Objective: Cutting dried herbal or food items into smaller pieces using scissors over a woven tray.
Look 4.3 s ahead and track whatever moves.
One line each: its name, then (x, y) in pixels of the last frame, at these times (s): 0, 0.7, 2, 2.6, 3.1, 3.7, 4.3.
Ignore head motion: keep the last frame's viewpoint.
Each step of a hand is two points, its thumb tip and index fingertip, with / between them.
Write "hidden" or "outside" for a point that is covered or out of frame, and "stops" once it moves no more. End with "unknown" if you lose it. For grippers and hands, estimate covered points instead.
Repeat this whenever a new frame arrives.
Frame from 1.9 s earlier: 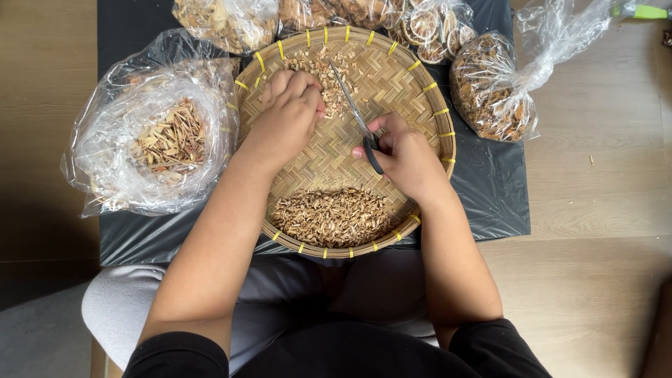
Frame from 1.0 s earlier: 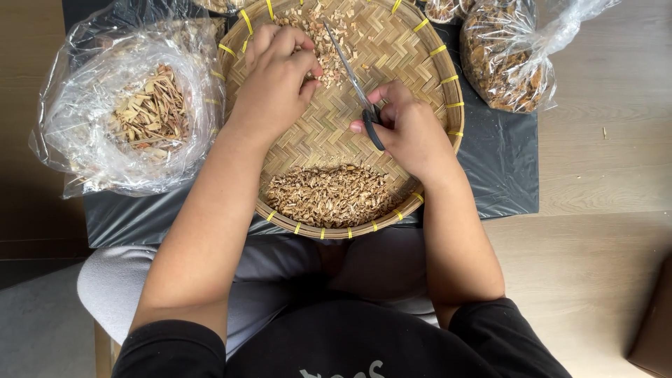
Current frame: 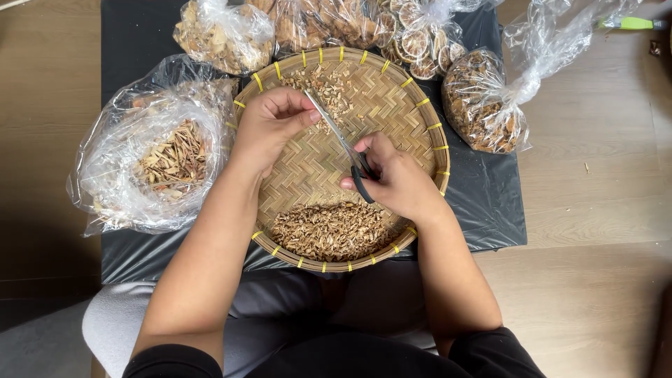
black-handled scissors: (350, 151) (349, 151) (356, 137) (349, 138) (357, 135) (365, 134) (367, 134)
left hand: (320, 117)/(314, 109) (322, 123)/(317, 116) (305, 113)/(311, 96) (245, 150)/(239, 136) (169, 185)/(177, 171) (184, 179)/(190, 172) (139, 166)/(135, 165)
right hand: (345, 185)/(359, 151) (347, 183)/(359, 151) (351, 167)/(366, 140) (350, 172)/(364, 146) (353, 165)/(367, 142) (361, 163)/(376, 142) (364, 164)/(377, 143)

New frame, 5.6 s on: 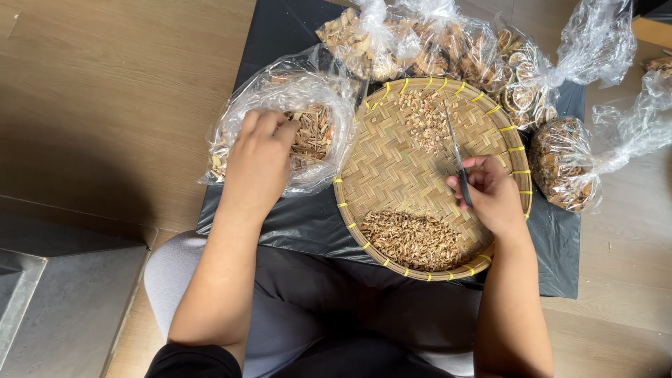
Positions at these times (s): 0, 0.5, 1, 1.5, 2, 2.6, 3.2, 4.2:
left hand: (285, 138)/(296, 125) (295, 143)/(296, 121) (293, 136)/(283, 122) (296, 137)/(292, 113) (298, 143)/(295, 113) (288, 134)/(288, 118) (289, 136)/(301, 124) (304, 124)/(295, 136)

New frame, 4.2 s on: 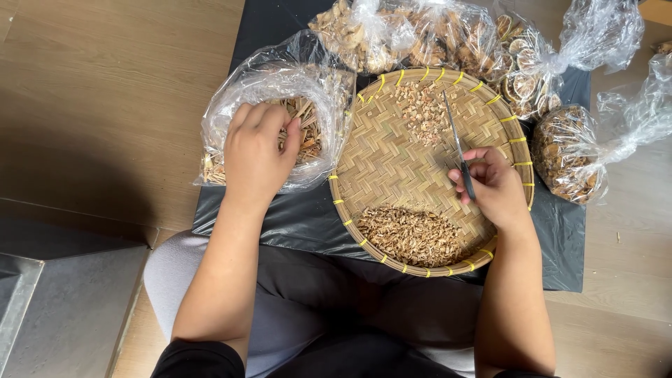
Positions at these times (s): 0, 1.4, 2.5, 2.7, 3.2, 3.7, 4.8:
black-handled scissors: (459, 149) (456, 154) (461, 153) (473, 157) (449, 161) (443, 168) (444, 166)
long thin dried herb strip: (291, 122) (288, 93) (401, 147) (395, 141) (395, 134) (399, 129) (393, 130)
left hand: (296, 120)/(287, 132) (281, 89)/(259, 68) (419, 136)/(425, 117) (412, 128)/(415, 109) (410, 125)/(409, 108) (409, 130)/(410, 112) (397, 133)/(400, 121)
right hand: (451, 173)/(463, 158) (451, 179)/(460, 162) (451, 179)/(464, 159) (457, 179)/(469, 157) (440, 187)/(447, 175) (438, 192)/(441, 180) (441, 186)/(440, 184)

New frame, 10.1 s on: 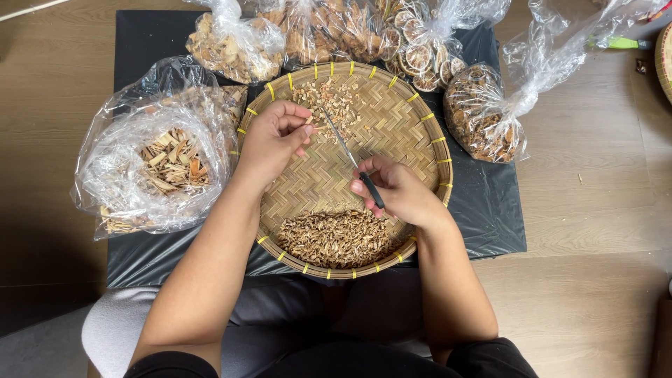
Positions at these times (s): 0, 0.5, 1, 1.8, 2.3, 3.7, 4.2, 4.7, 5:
black-handled scissors: (353, 162) (351, 163) (351, 163) (349, 164) (348, 164) (367, 146) (364, 144) (357, 146) (351, 149)
long thin dried herb strip: (301, 129) (305, 131) (304, 133) (302, 134) (297, 147) (302, 129) (300, 127) (299, 123) (303, 151)
right hand: (352, 186)/(356, 179) (353, 187)/(355, 180) (353, 187)/(356, 181) (351, 193)/(354, 182) (352, 190)/(354, 181) (357, 173)/(368, 154) (357, 173)/(369, 152) (354, 176)/(366, 151) (346, 187)/(363, 154)

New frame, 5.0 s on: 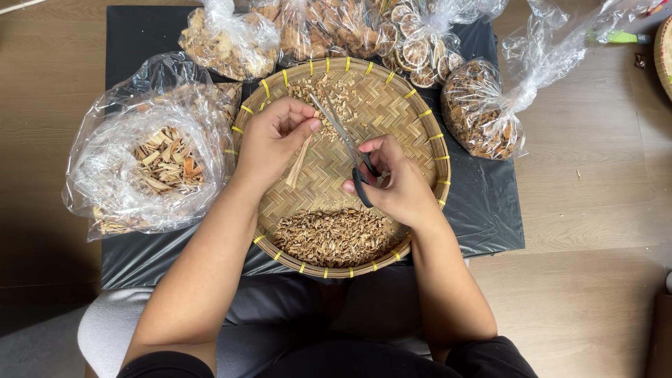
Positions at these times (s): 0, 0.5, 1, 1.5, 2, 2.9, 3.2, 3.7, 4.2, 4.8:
long thin dried herb strip: (302, 150) (304, 136) (315, 134) stops
left hand: (315, 123)/(312, 116) (320, 137)/(318, 130) (317, 143)/(317, 132) (312, 146)/(313, 139) stops
right hand: (345, 187)/(363, 153) (347, 191)/(359, 163) (351, 182)/(363, 163) (350, 184)/(358, 170) stops

